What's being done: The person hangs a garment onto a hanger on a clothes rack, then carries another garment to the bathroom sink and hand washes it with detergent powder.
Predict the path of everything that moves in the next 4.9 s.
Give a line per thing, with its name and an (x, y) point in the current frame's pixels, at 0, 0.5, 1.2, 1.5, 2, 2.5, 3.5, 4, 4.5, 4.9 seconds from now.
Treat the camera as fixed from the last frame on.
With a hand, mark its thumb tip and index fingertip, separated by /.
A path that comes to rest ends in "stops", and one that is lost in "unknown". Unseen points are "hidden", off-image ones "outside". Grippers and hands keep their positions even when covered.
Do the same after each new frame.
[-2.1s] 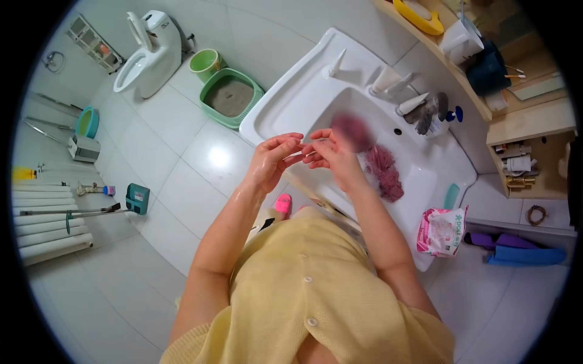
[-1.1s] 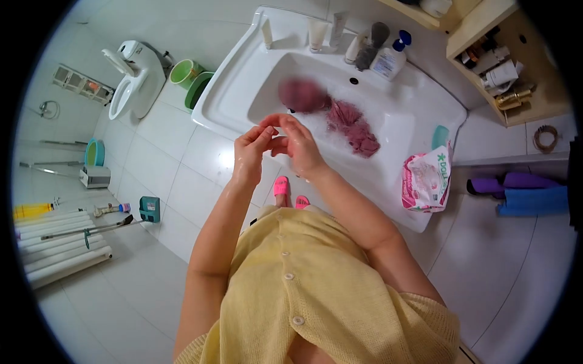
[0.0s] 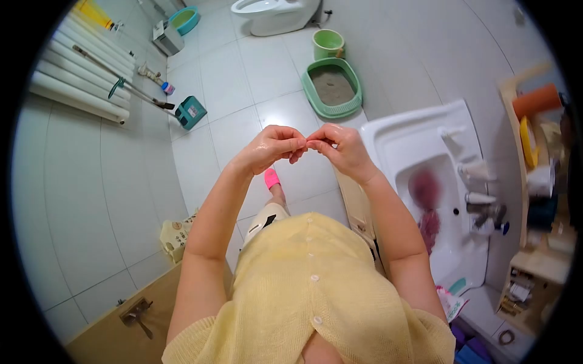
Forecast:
left hand: (304, 141)/(305, 148) (217, 55)/(220, 60) outside outside outside outside outside outside outside outside
right hand: (313, 144)/(313, 141) (228, 50)/(232, 60) outside outside outside outside outside stops

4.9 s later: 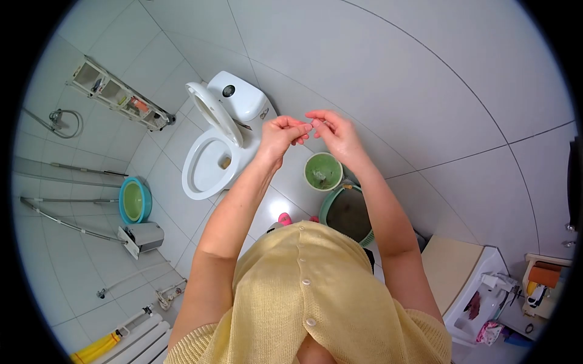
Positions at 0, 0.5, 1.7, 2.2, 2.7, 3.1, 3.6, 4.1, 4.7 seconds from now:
left hand: (309, 127)/(303, 128) (305, 116)/(305, 129) (309, 136)/(297, 124) (305, 143)/(302, 116) (304, 143)/(307, 138) (304, 132)/(308, 137) (308, 132)/(307, 135) (329, 136)/(328, 133) (329, 134)/(331, 133)
right hand: (316, 122)/(310, 117) (315, 117)/(306, 118) (306, 120)/(310, 135) (310, 133)/(313, 141) (309, 134)/(311, 134) (312, 134)/(310, 132) (344, 107)/(340, 100) (351, 115)/(347, 110) (349, 118)/(346, 114)

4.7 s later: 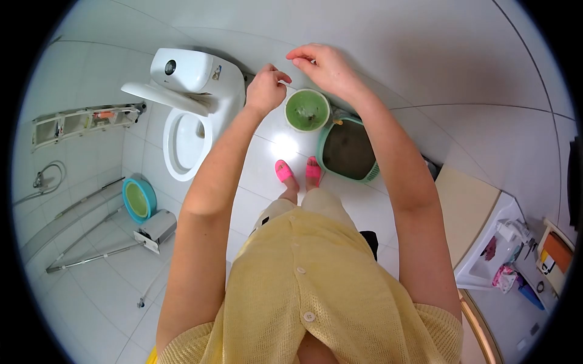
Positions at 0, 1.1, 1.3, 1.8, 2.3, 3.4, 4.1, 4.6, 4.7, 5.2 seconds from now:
dusty pink garment: (489, 249) (489, 249) (489, 249) (489, 249) (489, 249) (496, 256) (495, 263) (485, 251) (489, 253) (485, 246)
left hand: (284, 84)/(286, 81) (279, 92)/(276, 80) (233, 121)/(229, 112) (284, 260)/(288, 256) (441, 300)/(442, 298) (505, 260)/(507, 256) (498, 250)/(504, 245) (482, 245)/(485, 242) (485, 248)/(489, 245) (487, 242)/(492, 237)
right hand: (297, 62)/(292, 56) (292, 72)/(285, 66) (264, 105)/(250, 102) (315, 289)/(306, 287) (463, 296)/(463, 291) (503, 254)/(501, 250) (500, 271)/(498, 270) (492, 257)/(493, 254) (500, 254)/(502, 252) (482, 255)/(488, 245)

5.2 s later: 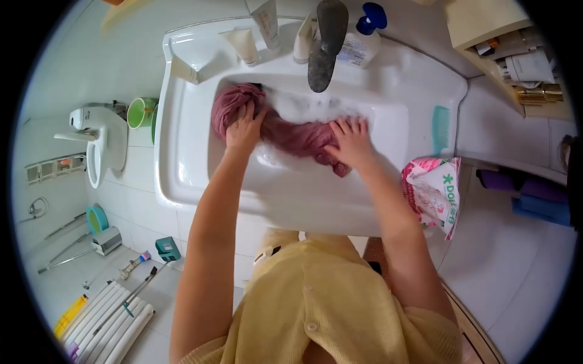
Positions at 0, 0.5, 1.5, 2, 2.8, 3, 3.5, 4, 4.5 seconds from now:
dusty pink garment: (287, 135) (285, 132) (289, 124) (276, 124) (275, 126) (270, 127) (292, 127) (286, 128) (279, 130)
left hand: (255, 121)/(264, 107) (286, 139)/(295, 142) (266, 115)/(269, 111) (281, 127)/(283, 123) (267, 121)/(289, 117) (273, 128)/(290, 124) (286, 128)/(288, 130) (291, 134)/(298, 133) (287, 129)/(298, 126)
right hand: (318, 160)/(315, 135) (333, 145)/(334, 125) (344, 113)/(348, 117) (319, 157)/(311, 141) (279, 149)/(286, 149) (284, 132)/(288, 141) (329, 135)/(336, 116) (326, 134)/(332, 116) (305, 125)/(310, 125)

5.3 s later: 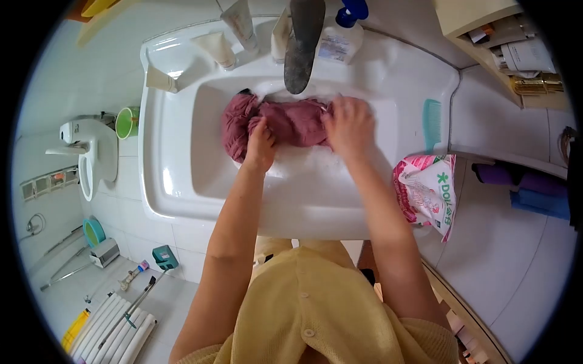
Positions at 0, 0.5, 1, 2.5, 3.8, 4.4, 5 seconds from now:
dusty pink garment: (278, 124) (274, 129) (263, 131) (275, 126) (286, 126) (267, 131) (266, 140)
left hand: (265, 119)/(272, 121) (269, 125)/(276, 126) (279, 129)/(287, 121) (277, 134)/(288, 136) (269, 137)/(274, 139) (259, 134)/(274, 131) (258, 124)/(275, 117)
right hand: (329, 115)/(338, 101) (330, 141)/(330, 118) (286, 141)/(293, 127) (304, 139)/(307, 125) (318, 134)/(326, 111) (296, 145)/(295, 133) (268, 154)/(276, 135)

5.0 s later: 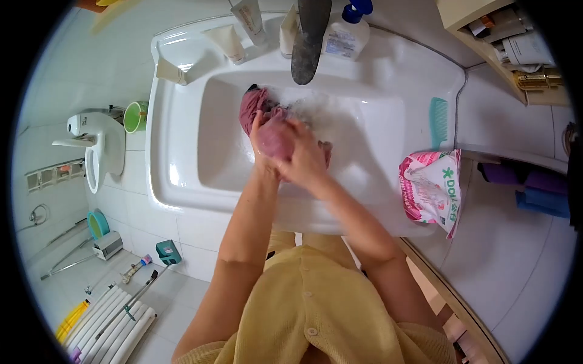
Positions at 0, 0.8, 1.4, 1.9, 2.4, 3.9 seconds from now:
dusty pink garment: (273, 132) (295, 137) (285, 130) (286, 124) (288, 131) (280, 141)
left hand: (266, 116)/(282, 110) (258, 133)/(262, 130) (250, 136)/(244, 138) (280, 115)/(292, 109) (274, 129)/(286, 121) (265, 115)/(288, 111)
right hand: (274, 146)/(283, 126) (331, 148)/(338, 113) (302, 133)/(306, 124) (287, 132)/(300, 116) (286, 122)/(288, 131) (282, 166)/(282, 146)

